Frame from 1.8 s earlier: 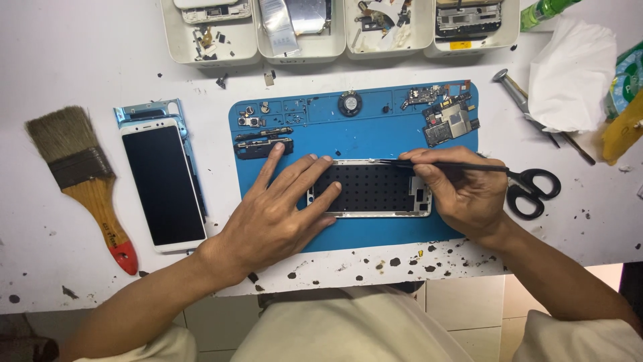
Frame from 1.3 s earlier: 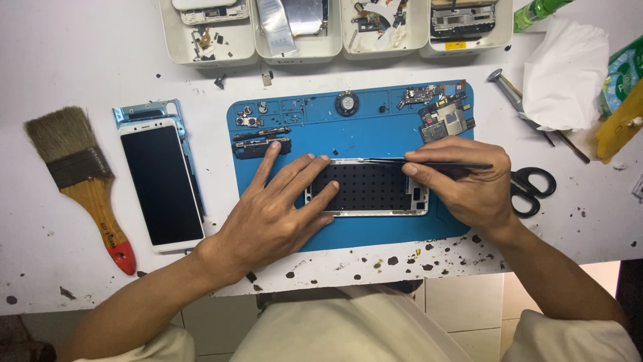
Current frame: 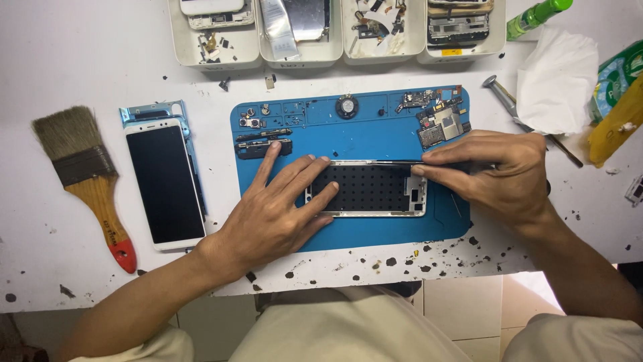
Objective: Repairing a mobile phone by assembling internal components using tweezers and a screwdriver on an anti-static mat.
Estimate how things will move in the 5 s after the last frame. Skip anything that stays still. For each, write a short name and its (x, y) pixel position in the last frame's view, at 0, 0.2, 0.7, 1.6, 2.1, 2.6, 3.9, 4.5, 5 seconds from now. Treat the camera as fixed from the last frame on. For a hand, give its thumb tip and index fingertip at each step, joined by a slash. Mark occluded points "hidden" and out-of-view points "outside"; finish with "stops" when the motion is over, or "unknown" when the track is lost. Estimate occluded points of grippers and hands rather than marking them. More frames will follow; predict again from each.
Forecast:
black tweezers: (434, 164) (435, 163) (425, 162) (422, 163) (415, 163) (413, 163) (403, 165) (415, 166) (428, 165)
right hand: (414, 176)/(425, 160) (417, 176)/(427, 158) (421, 163)/(413, 156) (417, 164)/(408, 158) (408, 165)/(403, 159) (407, 165)/(401, 161) (405, 163)/(392, 161) (418, 164)/(404, 162) (431, 163)/(419, 160)

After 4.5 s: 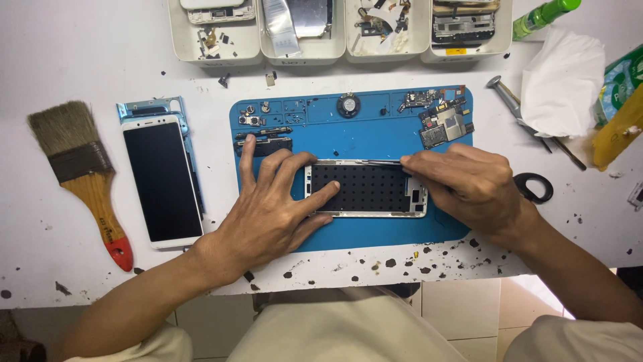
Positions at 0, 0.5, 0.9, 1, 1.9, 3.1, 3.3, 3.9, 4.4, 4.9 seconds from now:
black tweezers: (418, 166) (431, 166) (426, 168) (425, 169) (442, 159) (440, 161) (432, 163) (443, 157) (438, 164) (439, 164)
right hand: (421, 164)/(407, 162) (434, 163)/(422, 160) (420, 174)/(415, 163) (422, 176)/(415, 165) (431, 163)/(435, 155) (429, 162)/(434, 157) (424, 162)/(423, 159) (426, 162)/(429, 153) (423, 166)/(425, 160) (423, 168)/(426, 162)

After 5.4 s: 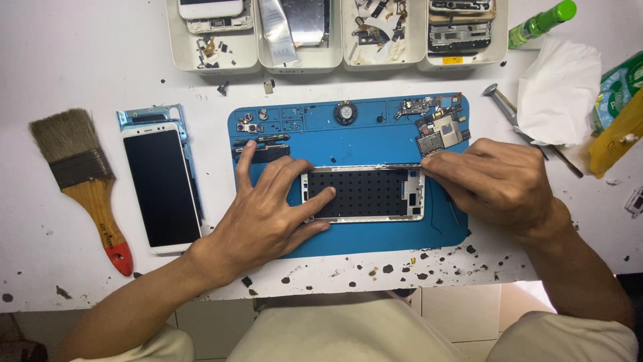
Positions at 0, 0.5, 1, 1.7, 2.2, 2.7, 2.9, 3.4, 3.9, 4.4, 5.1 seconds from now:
right hand: (430, 165)/(425, 163) (436, 164)/(427, 162) (429, 166)/(422, 161) (428, 162)/(425, 157) (434, 161)/(429, 151) (428, 168)/(427, 161) (425, 169)/(424, 164) stops

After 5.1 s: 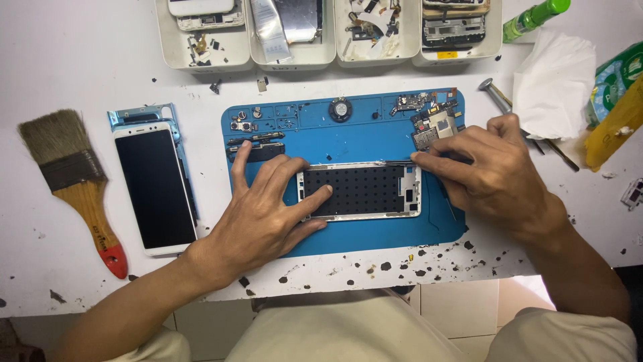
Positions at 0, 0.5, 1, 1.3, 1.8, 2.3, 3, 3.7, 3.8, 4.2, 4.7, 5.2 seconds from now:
black tweezers: (434, 158) (437, 156) (434, 156) (427, 158) (396, 162) (373, 161) (384, 161) (446, 161) (442, 160) (430, 161) (448, 159) (427, 162)
right hand: (438, 162)/(417, 159) (447, 158)/(420, 159) (433, 164)/(418, 156) (429, 159)/(411, 155) (403, 162)/(383, 158) (380, 159)/(362, 156) (391, 161)/(369, 154) (442, 169)/(429, 158) (440, 164)/(424, 158) (430, 166)/(413, 157) (443, 166)/(430, 157) (428, 168)/(411, 158)

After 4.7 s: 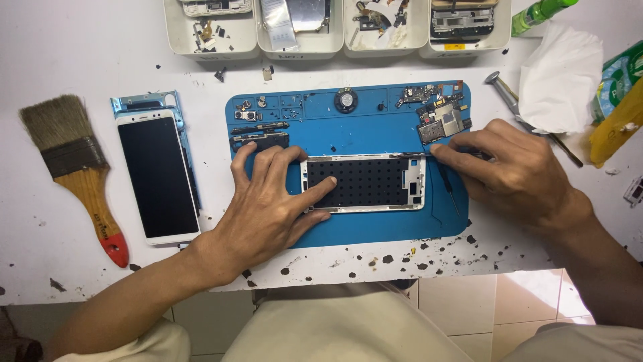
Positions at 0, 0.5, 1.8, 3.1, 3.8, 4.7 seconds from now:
black tweezers: (452, 153) (431, 155) (406, 156) (453, 153) (454, 163) (412, 209)
left hand: (327, 213)/(331, 182) (326, 214)/(331, 181) (326, 213)/(330, 182) (326, 214)/(332, 182) (327, 219)/(331, 181) (357, 208)/(356, 200)
right hand: (448, 159)/(435, 150) (432, 161)/(416, 151) (412, 160)/(392, 148) (451, 158)/(436, 148) (433, 172)/(430, 153) (398, 220)/(384, 201)

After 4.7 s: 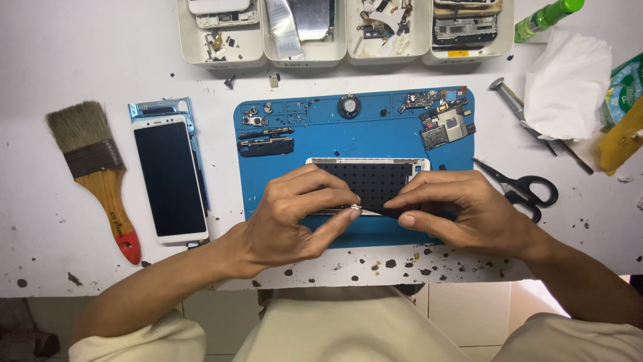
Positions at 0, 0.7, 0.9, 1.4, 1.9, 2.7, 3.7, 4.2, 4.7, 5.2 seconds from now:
black tweezers: (414, 213) (467, 161) (463, 163) (459, 159) (451, 161) (450, 159) (414, 159) (416, 159) (428, 158) (427, 159)
left hand: (359, 211)/(358, 203) (332, 218)/(331, 185) (331, 214)/(330, 182) stops
right hand: (400, 224)/(386, 205) (450, 167)/(448, 158) (451, 168)/(444, 160) (450, 161)/(441, 157) (444, 165)/(434, 158) (446, 163)/(432, 158) (408, 165)/(398, 155) (408, 167)/(398, 157) (423, 167)/(411, 155) (423, 167)/(411, 157)

